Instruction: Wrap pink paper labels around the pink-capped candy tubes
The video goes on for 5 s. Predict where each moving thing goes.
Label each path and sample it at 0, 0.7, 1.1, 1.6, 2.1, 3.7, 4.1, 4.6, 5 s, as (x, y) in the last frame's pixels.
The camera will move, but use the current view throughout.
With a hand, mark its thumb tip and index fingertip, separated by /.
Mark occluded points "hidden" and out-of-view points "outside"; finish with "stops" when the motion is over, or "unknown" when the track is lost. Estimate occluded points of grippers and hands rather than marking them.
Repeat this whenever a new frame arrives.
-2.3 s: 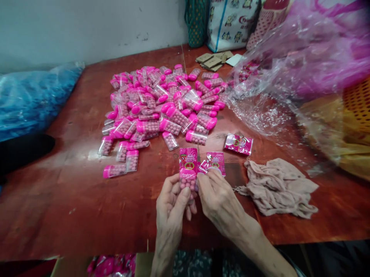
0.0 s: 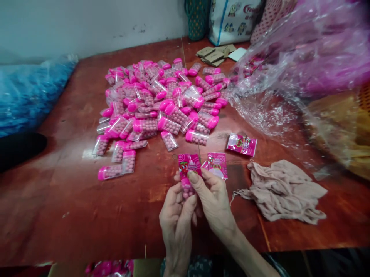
pink-capped clear candy tube: (188, 191) (200, 192) (183, 192) (183, 200) (190, 202) (183, 205) (187, 195) (183, 198) (180, 196)
pink printed label sleeve: (189, 165) (205, 170) (181, 167) (169, 173) (171, 181) (168, 180) (177, 169) (178, 170) (171, 173)
left hand: (195, 194)/(189, 185) (202, 197)/(199, 185) (181, 189)/(180, 187) (176, 182)/(184, 186) (184, 194)/(193, 186) (180, 196)/(189, 195) (181, 196)/(182, 188) (175, 191)/(180, 185) (182, 196)/(184, 185)
right hand: (189, 173)/(182, 176) (212, 172)/(200, 175) (183, 191)/(181, 198) (180, 203)/(173, 199) (185, 213)/(181, 201) (189, 198)/(181, 199) (194, 189)/(184, 210) (186, 190)/(176, 201) (190, 192)/(183, 196)

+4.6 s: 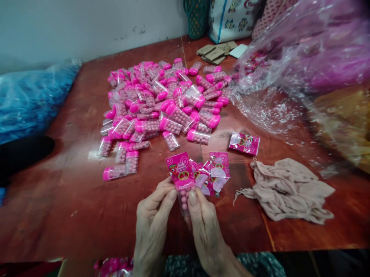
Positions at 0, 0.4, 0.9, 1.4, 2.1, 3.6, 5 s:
pink-capped clear candy tube: (186, 198) (183, 195) (186, 201) (189, 190) (212, 202) (199, 230) (192, 223)
pink printed label sleeve: (180, 170) (174, 172) (183, 172) (174, 173) (187, 176) (188, 196) (169, 196)
left hand: (178, 191)/(183, 184) (185, 196)/(186, 185) (190, 194)/(189, 192) (181, 189)/(181, 179) (202, 191)/(205, 187) (193, 222)/(202, 203) (174, 205)/(177, 197)
right hand: (188, 190)/(179, 200) (192, 192)/(186, 195) (190, 194)/(186, 193) (198, 200)/(190, 182) (216, 215)/(206, 198) (202, 223)/(199, 240) (190, 214)/(190, 230)

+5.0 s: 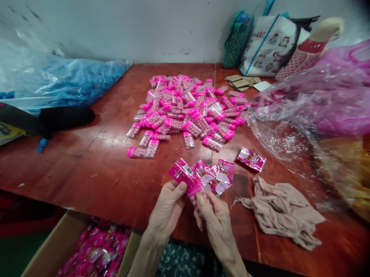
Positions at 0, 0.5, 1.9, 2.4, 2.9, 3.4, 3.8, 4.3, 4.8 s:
pink-capped clear candy tube: (198, 201) (197, 198) (199, 196) (194, 197) (197, 200) (192, 191) (195, 199) (189, 192) (184, 195)
pink printed label sleeve: (184, 176) (192, 174) (197, 172) (197, 170) (187, 175) (183, 169) (191, 176) (183, 170) (179, 173)
left hand: (189, 182)/(191, 179) (198, 184)/(204, 183) (197, 185)/(203, 194) (193, 181)/(195, 188) (193, 187)/(198, 182) (188, 176)/(193, 174) (194, 185)/(204, 183) (186, 181)/(196, 180) (185, 182)/(192, 183)
right hand: (198, 194)/(193, 209) (195, 196)/(190, 204) (205, 187)/(194, 197) (198, 191)/(188, 201) (207, 184)/(198, 204) (193, 195)/(183, 199) (198, 203)/(188, 198) (193, 190)/(188, 213) (187, 194)/(175, 199)

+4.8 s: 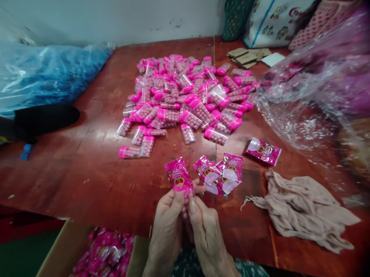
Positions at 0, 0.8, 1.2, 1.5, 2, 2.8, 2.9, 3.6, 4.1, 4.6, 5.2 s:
pink-capped clear candy tube: (186, 202) (184, 209) (184, 211) (190, 210) (192, 206) (193, 196) (193, 196) (193, 196) (189, 197) (194, 199) (187, 199)
pink printed label sleeve: (179, 175) (176, 178) (174, 183) (179, 182) (190, 179) (193, 171) (194, 171) (194, 172) (195, 176) (200, 178) (194, 177)
left hand: (186, 187)/(195, 187) (182, 187)/(194, 187) (183, 194)/(196, 194) (180, 185)/(189, 187) (193, 190)/(198, 184) (193, 191)/(193, 177) (195, 194)/(194, 176) (196, 196)/(197, 180) (195, 198)/(191, 182) (199, 201)/(196, 184) (192, 198)/(188, 184)
right hand: (190, 201)/(176, 205) (193, 208)/(183, 205) unknown

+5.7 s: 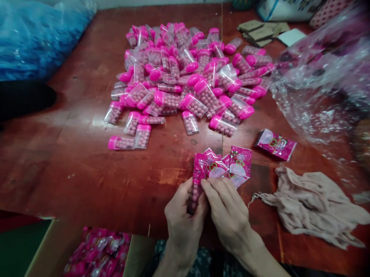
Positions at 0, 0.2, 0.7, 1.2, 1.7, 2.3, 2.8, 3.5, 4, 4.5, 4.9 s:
pink-capped clear candy tube: (195, 193) (198, 193) (199, 194) (202, 193) (202, 189) (202, 191) (208, 222) outside outside outside outside
pink printed label sleeve: (199, 168) (201, 167) (205, 170) (206, 169) (207, 166) (208, 167) (224, 190) (228, 264) (236, 247) (240, 275) (226, 262)
left hand: (202, 195)/(198, 178) (202, 198)/(199, 177) (205, 195)/(205, 183) (207, 198)/(206, 181) (204, 199)/(206, 181) (203, 197)/(204, 180) (215, 220)/(218, 209) outside outside outside outside
right hand: (212, 199)/(200, 184) (212, 190)/(201, 182) (213, 192)/(206, 184) (213, 189)/(205, 180) (213, 185)/(205, 181) (213, 185)/(208, 192) (232, 219)/(228, 216) outside outside/(208, 261) outside outside

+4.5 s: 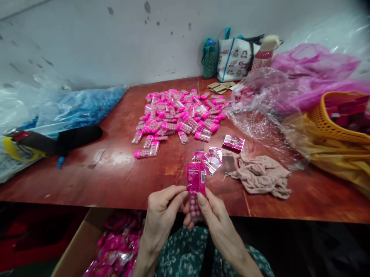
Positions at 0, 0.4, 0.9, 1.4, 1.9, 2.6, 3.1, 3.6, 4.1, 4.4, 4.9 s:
pink-capped clear candy tube: (195, 205) (193, 206) (192, 200) (193, 198) (182, 190) (183, 184) (187, 183) (190, 181) (185, 182) (187, 192) (179, 181)
pink printed label sleeve: (196, 178) (193, 179) (190, 176) (190, 175) (177, 171) (178, 166) (183, 165) (187, 165) (180, 165) (184, 176) (171, 167)
left hand: (186, 194)/(191, 196) (184, 194)/(189, 198) (183, 193)/(186, 199) (185, 191)/(188, 195) (175, 188)/(178, 190) (175, 183)/(179, 174) (176, 184)/(183, 180) (184, 183)/(185, 190) (182, 167)/(192, 168) (185, 177)/(194, 175) (172, 167)/(178, 164)
right hand: (200, 193)/(189, 201) (195, 192)/(188, 203) (196, 191)/(188, 192) (199, 188)/(194, 181) (184, 187)/(178, 193) (183, 184)/(180, 195) (186, 192)/(186, 187) (190, 181)/(185, 185) (185, 182)/(181, 189) (188, 194)/(191, 185) (180, 189)/(183, 175)

